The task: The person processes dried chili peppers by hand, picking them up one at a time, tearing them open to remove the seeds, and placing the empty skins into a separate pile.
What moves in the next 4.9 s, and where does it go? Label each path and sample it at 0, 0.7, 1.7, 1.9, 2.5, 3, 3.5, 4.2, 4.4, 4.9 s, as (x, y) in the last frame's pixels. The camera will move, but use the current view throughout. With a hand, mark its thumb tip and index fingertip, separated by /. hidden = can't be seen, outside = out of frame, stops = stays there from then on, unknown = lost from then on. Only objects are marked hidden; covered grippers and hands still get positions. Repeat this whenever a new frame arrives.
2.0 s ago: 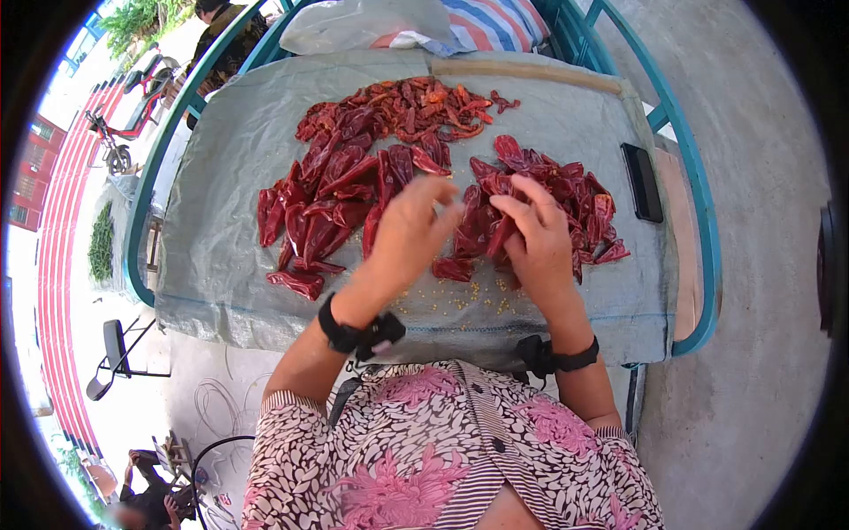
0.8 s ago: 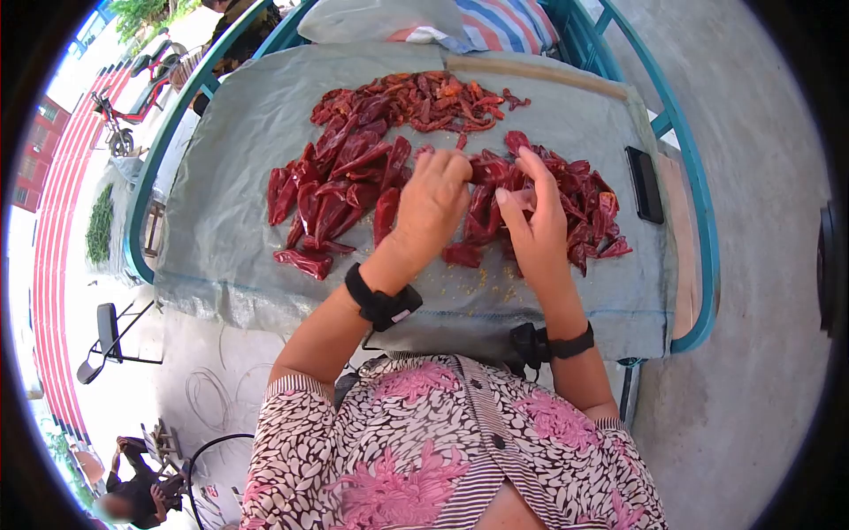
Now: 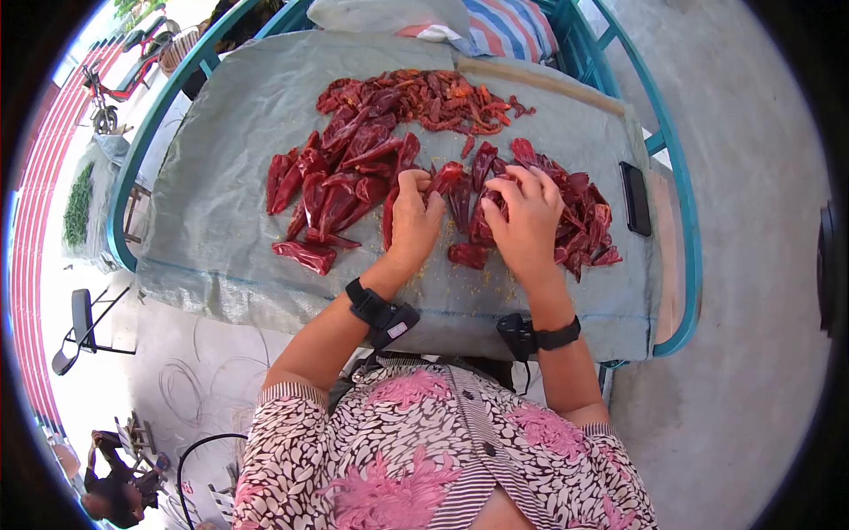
red-tipped dried chili: (446, 178) (442, 181) (458, 184) (465, 188) (472, 218) (472, 218) hidden hidden hidden hidden
broad dark red dried chili: (407, 152) (407, 152) (407, 152) (407, 152) (416, 150) (479, 159) hidden hidden hidden hidden
long bright red dried chili: (389, 217) (389, 217) (389, 217) (389, 217) (389, 217) (389, 217) (389, 217) (450, 215) (470, 190) hidden
slender dark dried chili: hidden hidden hidden hidden hidden hidden hidden hidden (390, 203) (418, 215)
left hand: (435, 192)/(424, 177) (428, 195)/(423, 175) (446, 201)/(444, 187) (450, 206)/(450, 189) (420, 185)/(405, 151) (461, 194)/(459, 157) (433, 215)/(429, 184) (436, 232)/(431, 206) (391, 222)/(381, 192) (402, 230)/(402, 211)
right hand: (490, 202)/(494, 183) (501, 179)/(515, 170) (498, 188)/(503, 167) (493, 189)/(498, 166) (523, 187)/(531, 157) (517, 175)/(527, 142) (526, 163)/(534, 139) (475, 225)/(467, 188) (498, 194)/(502, 162) (485, 217)/(483, 185)

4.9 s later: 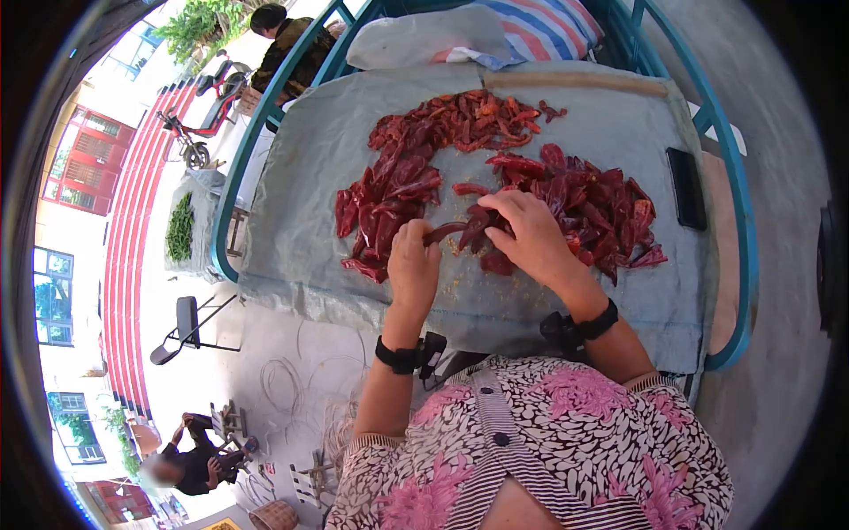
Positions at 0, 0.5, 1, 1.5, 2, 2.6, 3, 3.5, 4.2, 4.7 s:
slender dark dried chili: (444, 232) (489, 213) hidden hidden hidden hidden hidden hidden hidden hidden
left hand: (433, 245)/(429, 230) (410, 204)/(408, 182) (446, 224)/(452, 210) (448, 244)/(451, 232) (435, 218)/(433, 197) (454, 220)/(452, 199) (448, 206)/(444, 189) (435, 180)/(435, 164) (443, 190)/(444, 184) (452, 180)/(456, 159)
right hand: (492, 229)/(484, 202) (505, 228)/(502, 207) (488, 236)/(491, 201) (484, 243)/(484, 231) (520, 212)/(523, 185) (497, 222)/(492, 198) (489, 229)/(480, 208) (488, 229)/(478, 214) (485, 213)/(483, 183) (488, 211)/(484, 187)

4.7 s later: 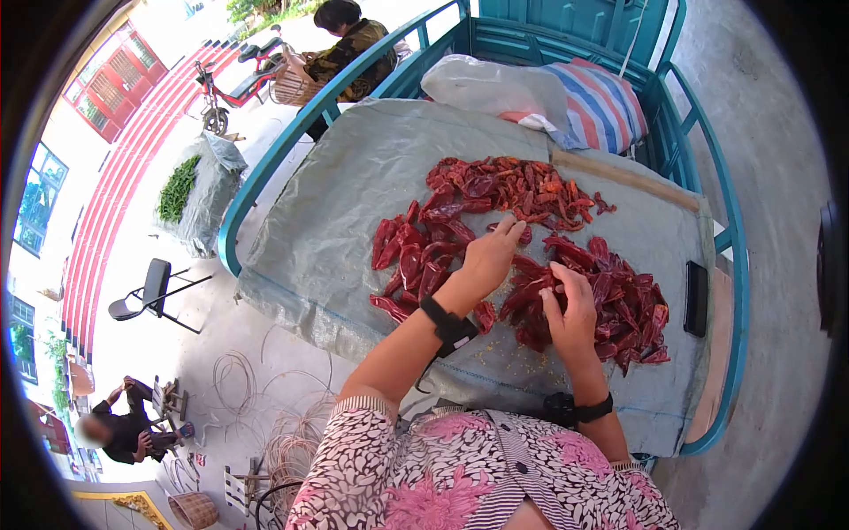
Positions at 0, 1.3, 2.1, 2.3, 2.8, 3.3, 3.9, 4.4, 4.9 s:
left hand: (509, 247)/(519, 228) (473, 250)/(479, 236) (501, 276)/(508, 260) (479, 225)/(487, 196) (476, 223)/(476, 213) (510, 241)/(509, 233) (485, 227)/(502, 202) (487, 229)/(503, 217) (478, 235)/(495, 227)
right hand: (549, 291)/(552, 269) (559, 289)/(566, 263) (543, 298)/(548, 277) (545, 295)/(553, 272) (547, 296)/(549, 276) (544, 297)/(547, 276) (570, 283)/(579, 260) (558, 295)/(563, 272) (554, 294)/(557, 271)

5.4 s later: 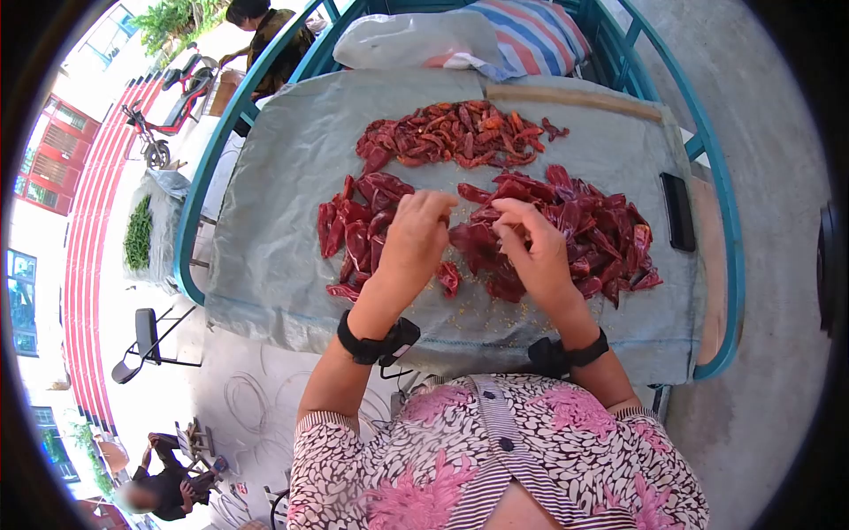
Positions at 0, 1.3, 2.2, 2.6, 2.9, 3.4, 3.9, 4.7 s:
plump maroon dried chili: hidden hidden hidden (458, 197) (432, 215) stops
left hand: (435, 221)/(451, 202) (442, 222)/(445, 214) (465, 231)/(475, 215) (445, 197)/(438, 173) (399, 169)/(386, 165) (464, 212)/(476, 204) (398, 214)/(408, 188) (391, 188)/(393, 184)
right hand: (497, 235)/(497, 203) (494, 255)/(495, 224) (503, 246)/(503, 219) (520, 241)/(516, 224) (540, 250)/(537, 234) (515, 232)/(525, 193) (489, 212)/(495, 178) (487, 225)/(485, 205)

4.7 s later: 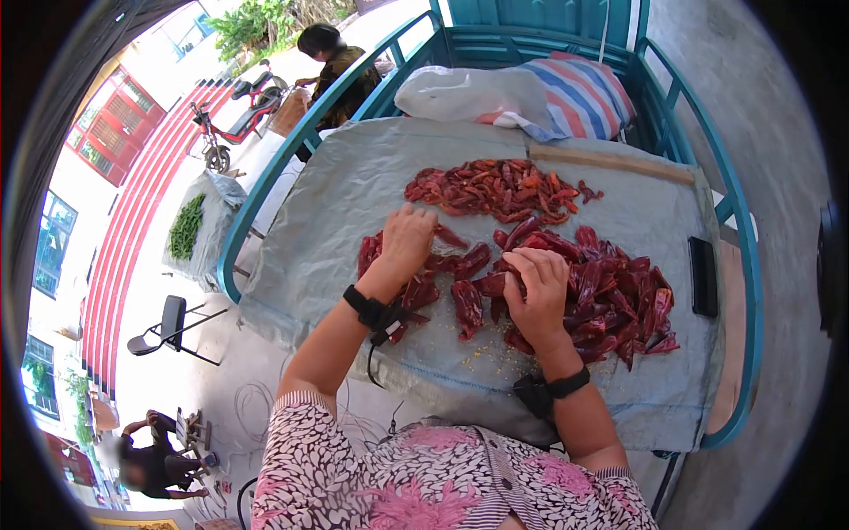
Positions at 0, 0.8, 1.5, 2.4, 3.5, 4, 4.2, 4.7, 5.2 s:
long glossy dried chili: hidden hidden hidden hidden hidden hidden hidden (455, 230) (490, 264)
left hand: (430, 232)/(432, 228) (437, 273)/(435, 252) (432, 282)/(450, 262) (475, 284)/(481, 237) (471, 264)/(478, 237) (409, 252)/(407, 230) (413, 253)/(410, 231) (444, 242)/(445, 224) (441, 270)/(456, 253)
right hand: (510, 274)/(509, 255) (508, 272)/(511, 252) (491, 290)/(499, 257) (522, 271)/(552, 241) (516, 270)/(527, 242) (525, 265)/(552, 234) (520, 267)/(546, 234) (517, 268)/(540, 236) (516, 271)/(515, 256)

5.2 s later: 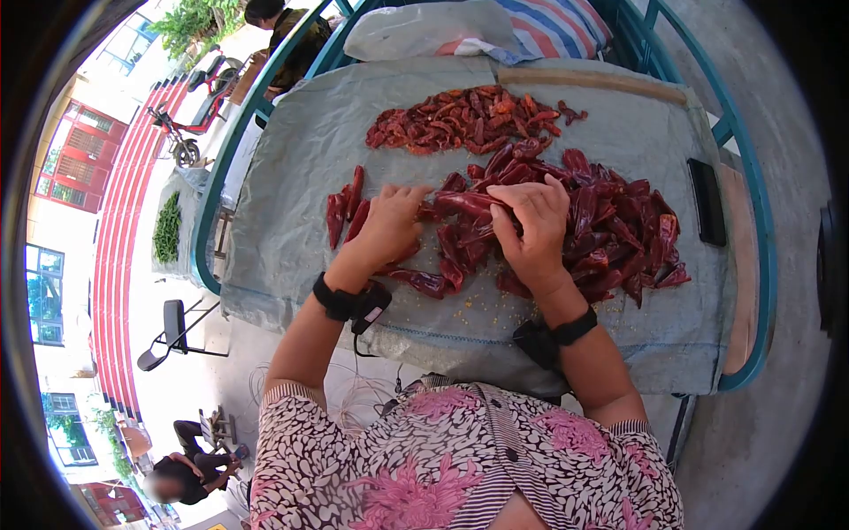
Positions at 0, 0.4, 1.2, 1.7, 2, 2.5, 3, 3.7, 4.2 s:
curved red dried chili: hidden hidden (378, 211) (383, 208) (382, 209) (436, 206) (439, 181) stops
left hand: (415, 217)/(428, 196) (442, 179)/(441, 169) (458, 238)/(471, 213) (382, 224)/(370, 197) (378, 224)/(370, 205) (439, 229)/(440, 204) (404, 227)/(410, 202) (445, 263)/(473, 203) (443, 255)/(454, 239)
right hand: (497, 206)/(493, 189) (492, 212)/(486, 194) (491, 213)/(488, 182) (503, 201)/(502, 173) (500, 205)/(498, 178) (472, 235)/(469, 209) (495, 208)/(502, 180) (471, 236)/(467, 216) (494, 210)/(488, 195)

